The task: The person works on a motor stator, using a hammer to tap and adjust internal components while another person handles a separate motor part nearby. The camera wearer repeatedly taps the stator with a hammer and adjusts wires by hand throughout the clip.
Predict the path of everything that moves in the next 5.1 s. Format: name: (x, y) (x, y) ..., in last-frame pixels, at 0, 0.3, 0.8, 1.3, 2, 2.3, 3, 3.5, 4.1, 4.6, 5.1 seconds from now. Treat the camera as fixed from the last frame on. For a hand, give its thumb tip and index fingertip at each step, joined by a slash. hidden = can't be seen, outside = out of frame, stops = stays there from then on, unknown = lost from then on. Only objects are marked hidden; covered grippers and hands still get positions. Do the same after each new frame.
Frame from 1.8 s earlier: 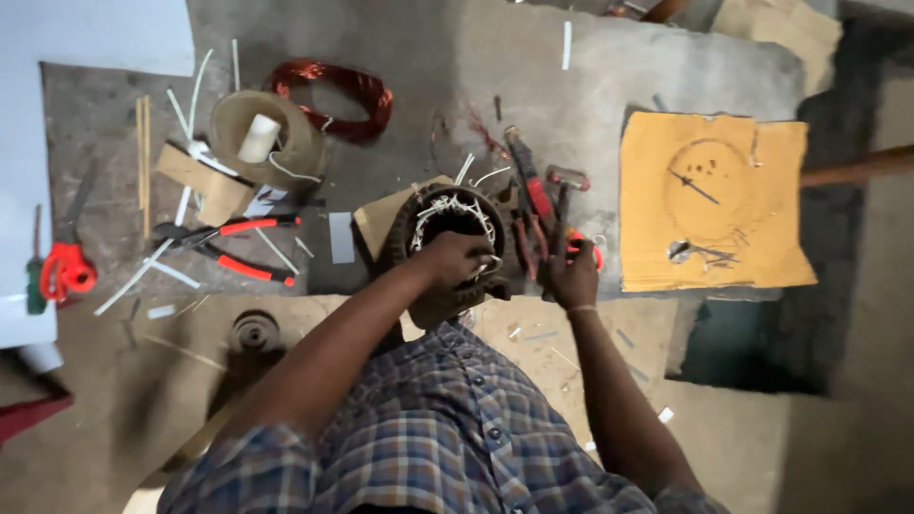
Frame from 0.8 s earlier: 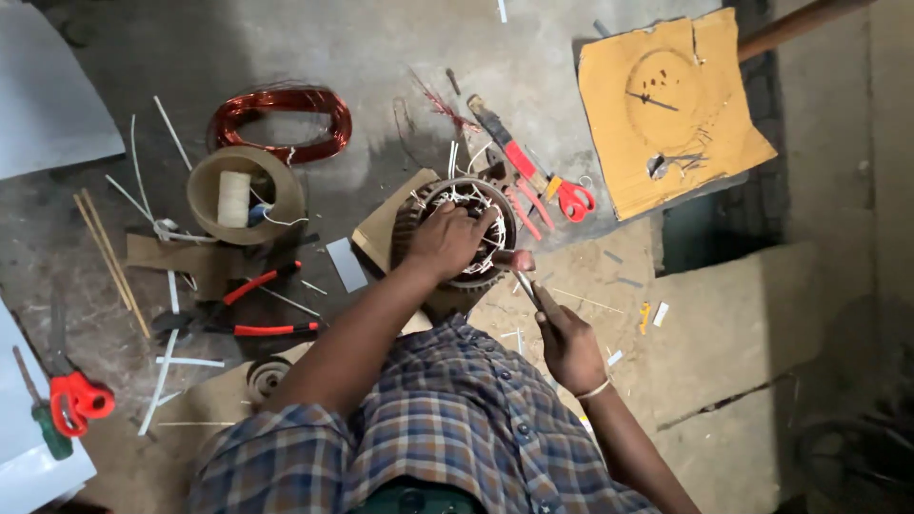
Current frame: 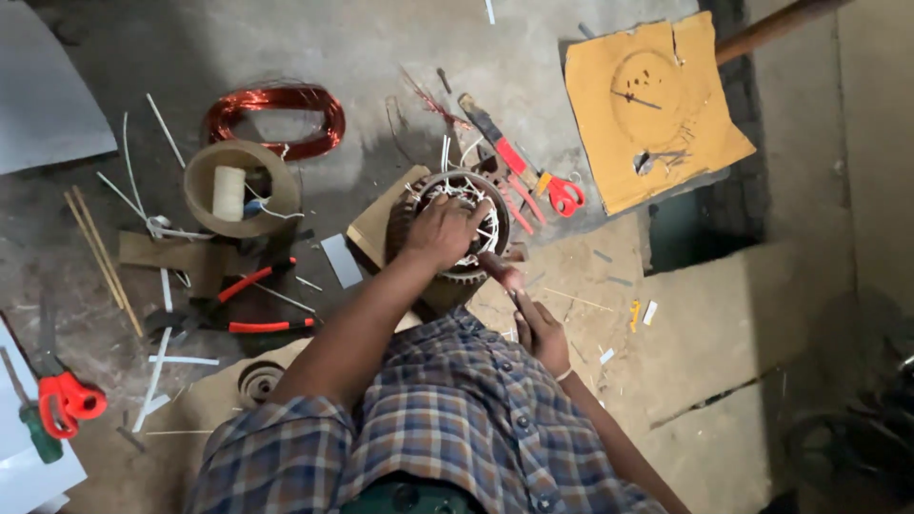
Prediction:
motor stator with white-laced windings: (450, 228) (446, 231) (431, 225) (437, 229) (441, 222) (444, 219) (412, 247) (407, 256) (401, 281) (402, 272) (403, 258)
small hammer with black grip: (520, 308) (542, 286) (508, 239) (494, 227) (524, 249) (561, 267) (527, 183) (532, 206) stops
left hand: (464, 223)/(480, 204) (472, 235)/(473, 214) (507, 317)/(513, 290) (493, 314)/(502, 296) (495, 305)/(508, 289) (498, 303)/(508, 290) (490, 311)/(489, 296) (472, 304)/(470, 290) (422, 306)/(422, 295) (436, 303)/(432, 301) (441, 294)/(433, 298)
right hand: (515, 313)/(513, 284) (545, 297)/(547, 271) (515, 248)/(498, 218) (508, 244)/(478, 214) (535, 276)/(522, 245) (552, 282)/(543, 255) (546, 218)/(521, 188) (457, 271)/(429, 262) (475, 301)/(459, 310) (479, 317)/(466, 316) (437, 256)/(436, 244)

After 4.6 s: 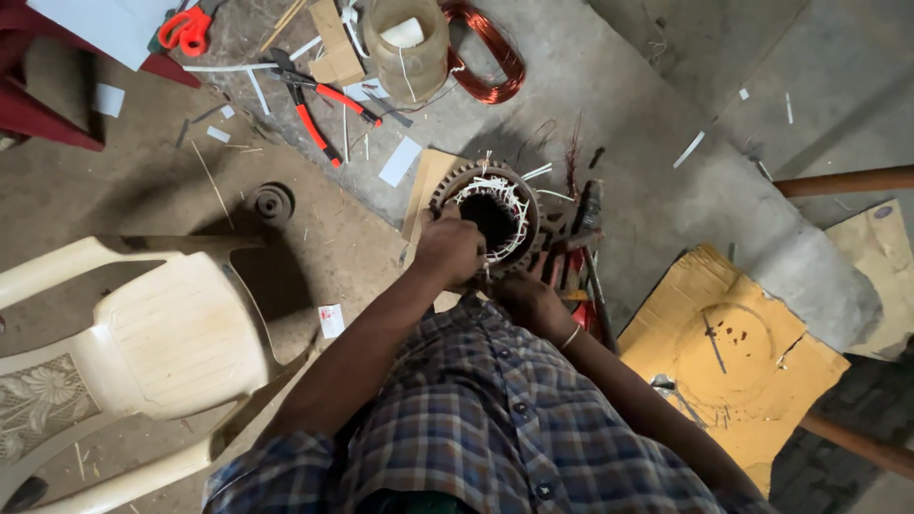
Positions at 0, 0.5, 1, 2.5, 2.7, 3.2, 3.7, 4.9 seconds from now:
left hand: (478, 261)/(476, 258) (485, 262)/(476, 260) (478, 253)/(476, 222) (489, 260)/(482, 259) (489, 257)/(484, 255) (496, 252)/(487, 248) (494, 254)/(486, 254) (493, 228)/(504, 223)
right hand: (495, 301)/(489, 291) (502, 244)/(508, 238) (505, 270)/(510, 259) (534, 272)/(533, 270) (506, 246)/(514, 240) (507, 237)/(513, 227) (513, 249)/(516, 239) (589, 285)/(600, 279)

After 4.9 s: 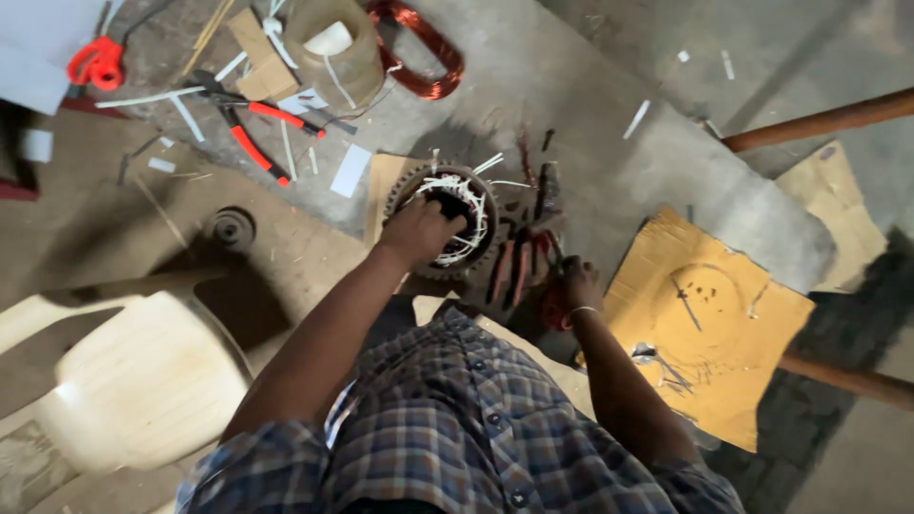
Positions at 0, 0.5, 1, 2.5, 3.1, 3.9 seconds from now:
motor stator with white-laced windings: (443, 220) (438, 220) (438, 224) (451, 238) (450, 236) (418, 210)
small hammer with black grip: (564, 261) (506, 302) (501, 308) (483, 231) (487, 239) (542, 248)
left hand: (442, 232)/(453, 225) (439, 228)/(443, 230) (437, 229)/(439, 233) (519, 302)/(521, 284) (522, 306)/(514, 282) (477, 281)/(461, 260)
right hand: (554, 271)/(564, 263) (508, 306)/(505, 301) (495, 297)/(490, 282) (507, 252)/(465, 231) (509, 251)/(464, 228) (536, 265)/(531, 235)

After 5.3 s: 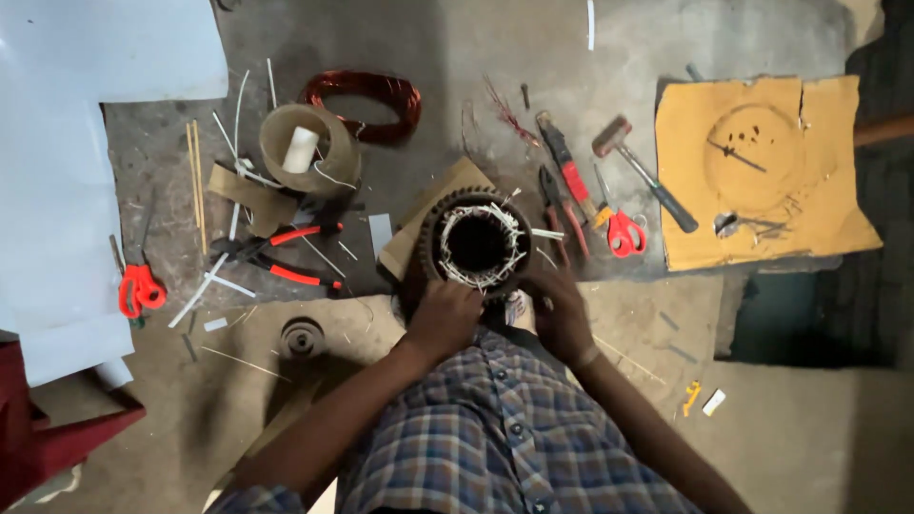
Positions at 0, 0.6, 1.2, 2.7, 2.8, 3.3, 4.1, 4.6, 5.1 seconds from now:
motor stator with white-laced windings: (474, 246) (487, 244) (482, 241) (478, 231) (478, 239) (480, 226) (482, 224) (481, 220) (472, 237)
left hand: (478, 311)/(475, 306) (486, 275)/(486, 266) (487, 275)/(478, 275) (483, 264)/(480, 266) (481, 267)/(480, 267) (492, 263)/(490, 259) (497, 264)/(480, 260) (488, 258)/(482, 256) (493, 276)/(477, 273)
right hand: (531, 298)/(520, 282) (509, 326)/(496, 311) (513, 288)/(513, 279) (491, 235)/(496, 233) (487, 238)/(495, 236) (513, 291)/(527, 304) (503, 246)/(514, 236) (504, 251)/(501, 230) (518, 233)/(512, 228)

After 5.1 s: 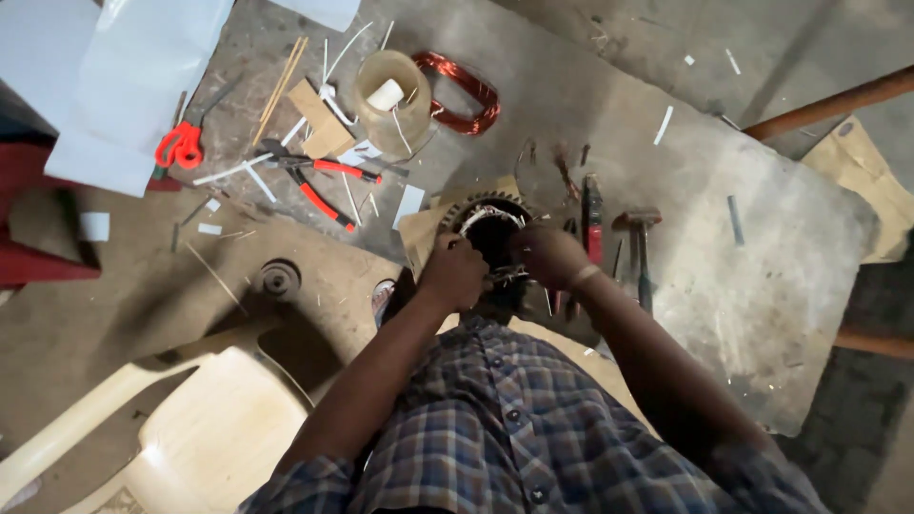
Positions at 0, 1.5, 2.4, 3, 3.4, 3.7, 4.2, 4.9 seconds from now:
left hand: (489, 287)/(475, 279) (489, 285)/(486, 280) (481, 279)/(476, 284) (480, 273)/(477, 278) (484, 282)/(476, 278) (484, 281)/(475, 279) (506, 292)/(516, 278) (474, 260)/(470, 263)
right hand: (526, 258)/(522, 252) (506, 313)/(512, 321) (528, 285)/(533, 280) (489, 298)/(506, 276) (524, 288)/(518, 279) (514, 300)/(513, 315) (533, 298)/(526, 295) (641, 270)/(648, 266)

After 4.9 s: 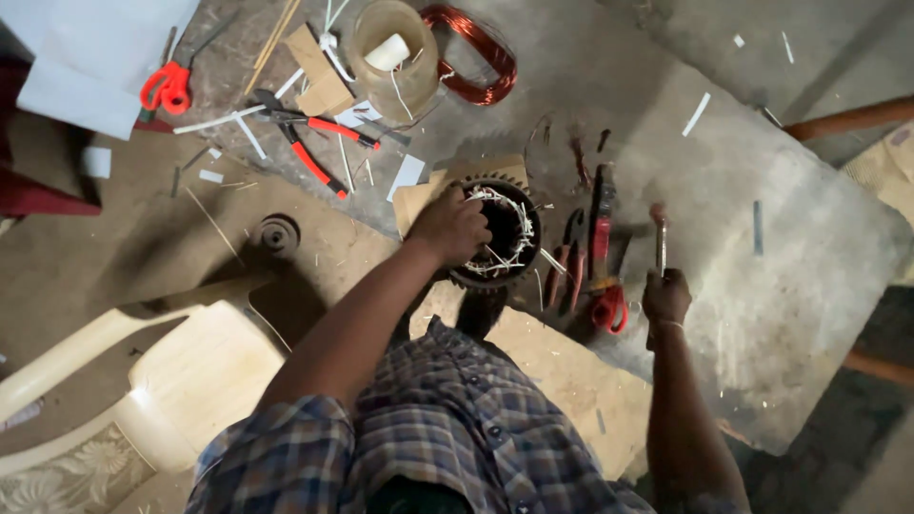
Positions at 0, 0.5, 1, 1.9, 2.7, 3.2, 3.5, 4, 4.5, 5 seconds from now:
motor stator with white-laced windings: (488, 231) (477, 224) stops
small hammer with black grip: (660, 261) (522, 293) (509, 282) (507, 312) (516, 225) (514, 252) (511, 257) (498, 268) (494, 236) (503, 242)
left hand: (479, 242)/(475, 246) (493, 309)/(490, 311) (481, 306)/(483, 310) (475, 300)/(482, 297) (475, 298)/(478, 299) (476, 297)/(479, 299) (480, 298)/(480, 302) (479, 300)/(484, 301) (479, 301)/(485, 300) (485, 294)/(488, 296)
right hand: (650, 271)/(658, 267) (533, 324)/(536, 287) (534, 306)/(526, 261) (505, 323)/(504, 293) (534, 256)/(517, 223) (534, 275)/(508, 242) (514, 282)/(507, 252) (509, 292)/(503, 253) (520, 273)/(496, 219) (532, 265)/(499, 226)

